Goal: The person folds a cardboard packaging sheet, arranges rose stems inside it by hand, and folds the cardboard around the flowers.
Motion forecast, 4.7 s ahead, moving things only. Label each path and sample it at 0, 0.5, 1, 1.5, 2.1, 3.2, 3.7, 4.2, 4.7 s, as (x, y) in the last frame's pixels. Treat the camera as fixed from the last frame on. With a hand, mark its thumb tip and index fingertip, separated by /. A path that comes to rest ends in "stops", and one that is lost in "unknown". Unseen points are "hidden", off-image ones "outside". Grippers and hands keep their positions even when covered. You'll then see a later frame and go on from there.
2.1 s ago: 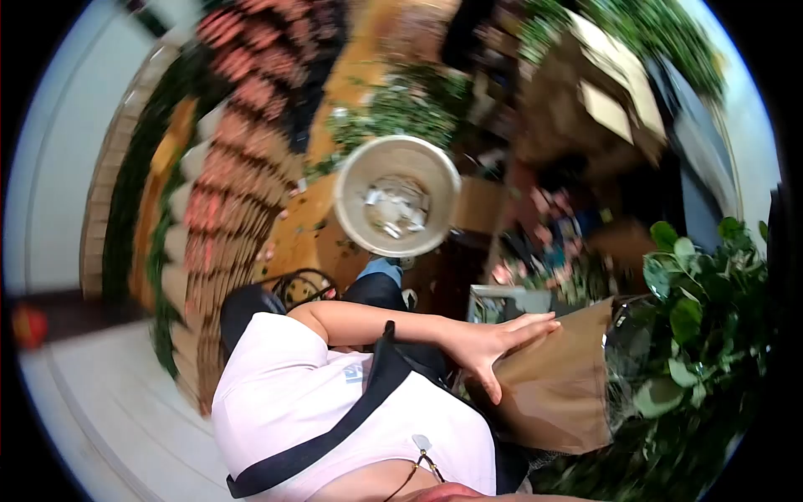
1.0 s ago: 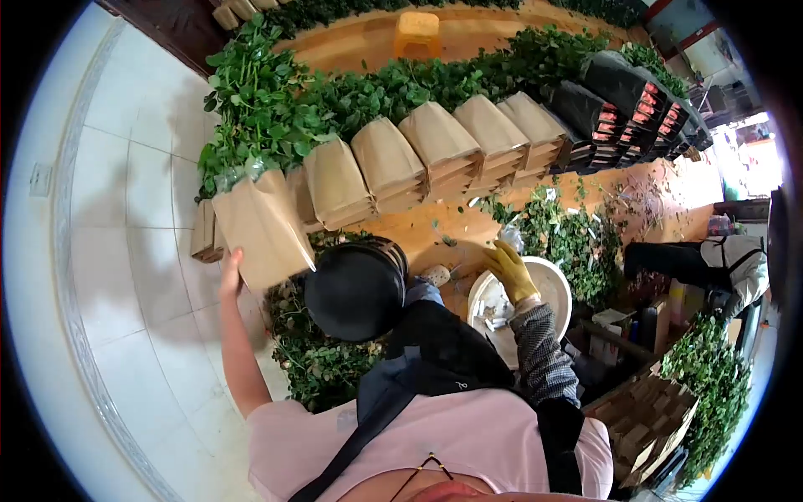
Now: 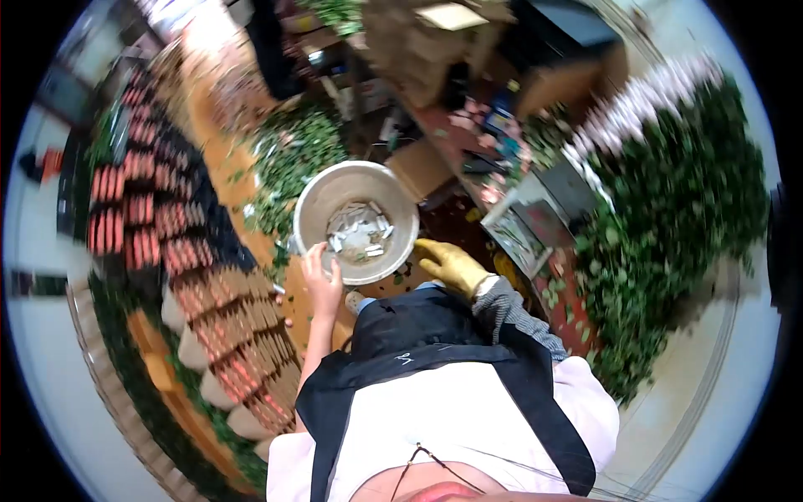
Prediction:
large corrugated cardboard sheet: hidden hidden hidden hidden (441, 136) (616, 195) (588, 179) (555, 204) (544, 221)
left hand: (333, 262)/(324, 244) (429, 211)/(429, 213) (416, 191)/(409, 194) (417, 176)/(412, 181) (418, 145)/(416, 153) (594, 149)/(610, 137) (535, 141)/(534, 141) (534, 224)/(542, 223) (531, 226)/(546, 208)
right hand: (424, 264)/(419, 242) (586, 209)/(594, 193) (575, 195)/(581, 186) (574, 196)/(582, 186) (551, 182)/(552, 162) (632, 198)/(627, 180) (610, 207)/(611, 206) (580, 199)/(581, 200) (565, 190)/(564, 190)

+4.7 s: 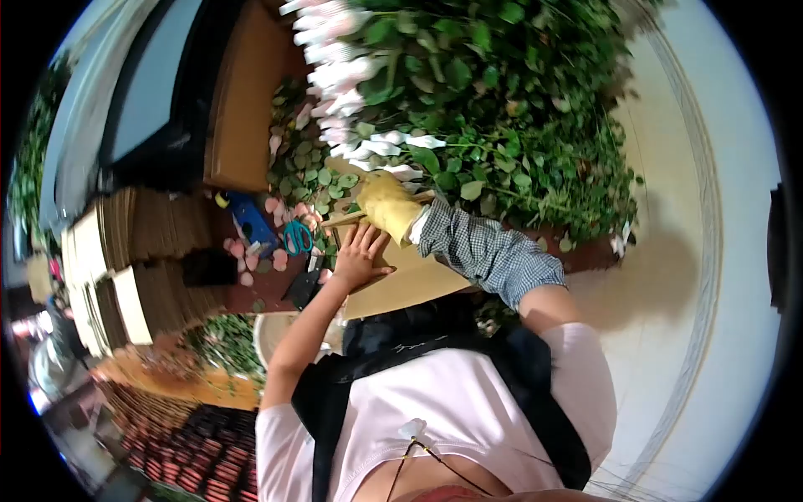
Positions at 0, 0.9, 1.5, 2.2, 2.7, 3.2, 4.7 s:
large corrugated cardboard sheet: (395, 261) (382, 240) (387, 242) (379, 240) (383, 240) (390, 248) (376, 247)
small cardboard divider: hidden hidden hidden (132, 305) (127, 297) (359, 254) (356, 245)
left hand: (391, 271)/(384, 233) (390, 270)/(387, 234) (391, 269)/(386, 234) (320, 272)/(317, 262) (137, 317)/(126, 312) (347, 257)/(353, 261) (378, 273)/(364, 253)
right hand: (374, 212)/(375, 207) (510, 188)/(500, 161) (472, 260)/(458, 236) (409, 261)/(381, 225) (410, 260)/(383, 227) (406, 233)/(394, 215) (504, 144)/(515, 114)

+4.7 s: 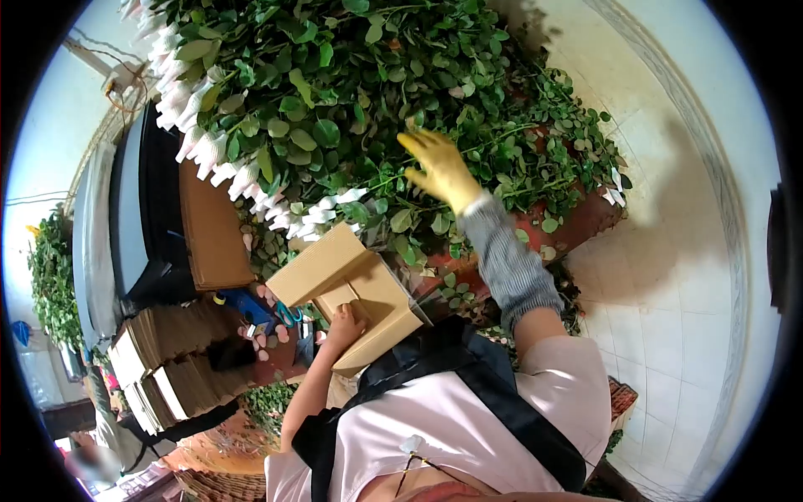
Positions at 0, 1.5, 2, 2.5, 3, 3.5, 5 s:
rose stem with white bud net: hidden (390, 167) (364, 138) (369, 228) (432, 286) (431, 282) hidden
right hand: (407, 166)/(402, 134) (420, 164)/(416, 164) (400, 118)/(394, 118) (425, 208)/(408, 206) (462, 278)/(454, 263) (471, 183)/(475, 189) (423, 237)/(406, 233)

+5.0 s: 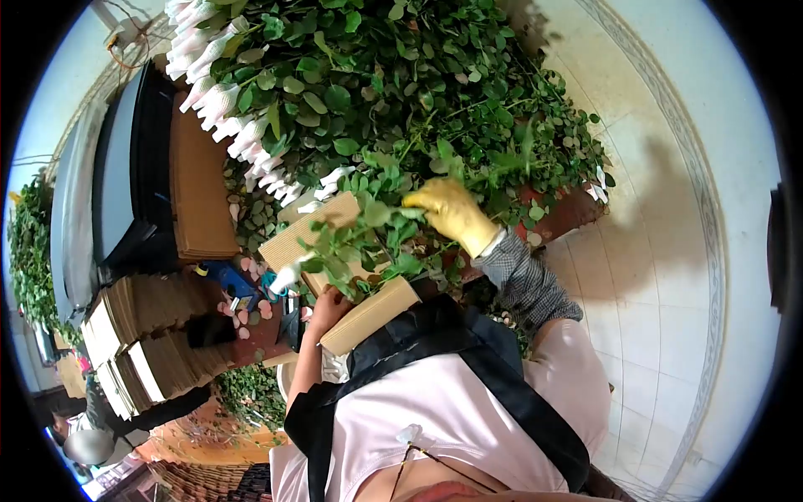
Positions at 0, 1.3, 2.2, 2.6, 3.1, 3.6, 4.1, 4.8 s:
rose stem with white bud net: (395, 213) (410, 248) hidden hidden hidden hidden hidden hidden
rose stem with white bud net: hidden hidden (429, 184) (437, 193) (438, 173) (431, 195) (447, 159) hidden
right hand: (425, 207)/(410, 202) (448, 170)/(442, 161) (444, 192)/(440, 174) (452, 172)/(460, 165) (438, 171)/(452, 144) (453, 155)/(429, 135) (510, 112)/(504, 94) (429, 138)/(428, 128)

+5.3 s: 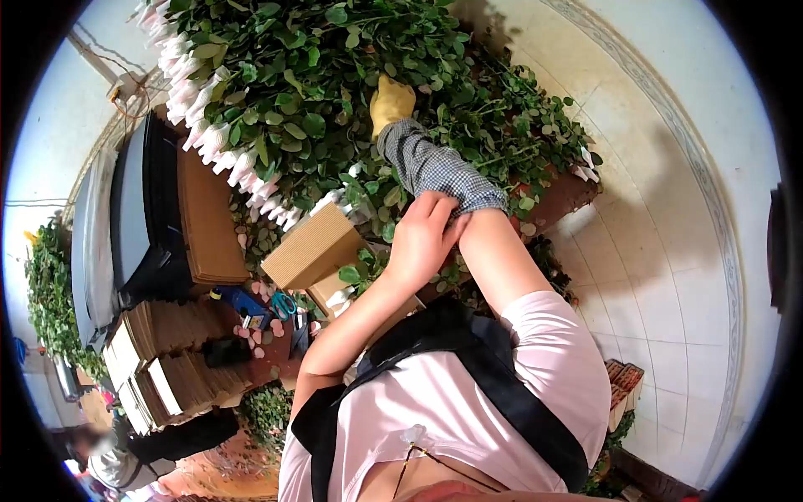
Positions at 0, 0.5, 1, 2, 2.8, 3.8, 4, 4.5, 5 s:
rose stem with white bud net: hidden hidden hidden (310, 73) (402, 235) (400, 242) (416, 250) hidden hidden
left hand: (462, 216)/(451, 202) (453, 246)/(462, 253) (450, 263)/(461, 256) (357, 311)/(347, 292) (348, 306)/(340, 295) (349, 305)/(337, 287) (349, 305)/(333, 287) (349, 305)/(336, 294) (349, 305)/(336, 296)
right hand: (377, 95)/(386, 82) (406, 64)/(415, 58) (426, 34)/(426, 29) (341, 59)/(332, 60) (420, 239)/(417, 235) (429, 243)/(422, 229) (427, 242)/(424, 224) (378, 166)/(364, 148) (300, 63)/(297, 48)

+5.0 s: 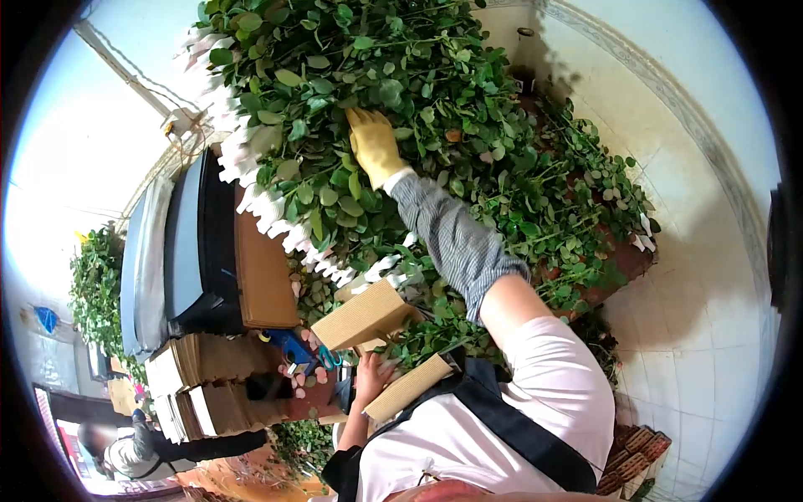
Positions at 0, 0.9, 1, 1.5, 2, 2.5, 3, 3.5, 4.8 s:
rose stem with white bud net: (345, 113) (373, 143) (376, 153) (386, 169) (463, 282) hidden hidden hidden hidden
rose stem with white bud net: hidden hidden hidden hidden hidden (380, 161) (433, 218) hidden hidden
right hand: (355, 130)/(351, 112) (408, 142)/(405, 137) (406, 148)/(406, 144) (411, 175)/(404, 174) (473, 267)/(467, 264) (395, 175)/(391, 171) (457, 259)/(451, 253) (454, 231)/(446, 219) (469, 313)/(468, 315)

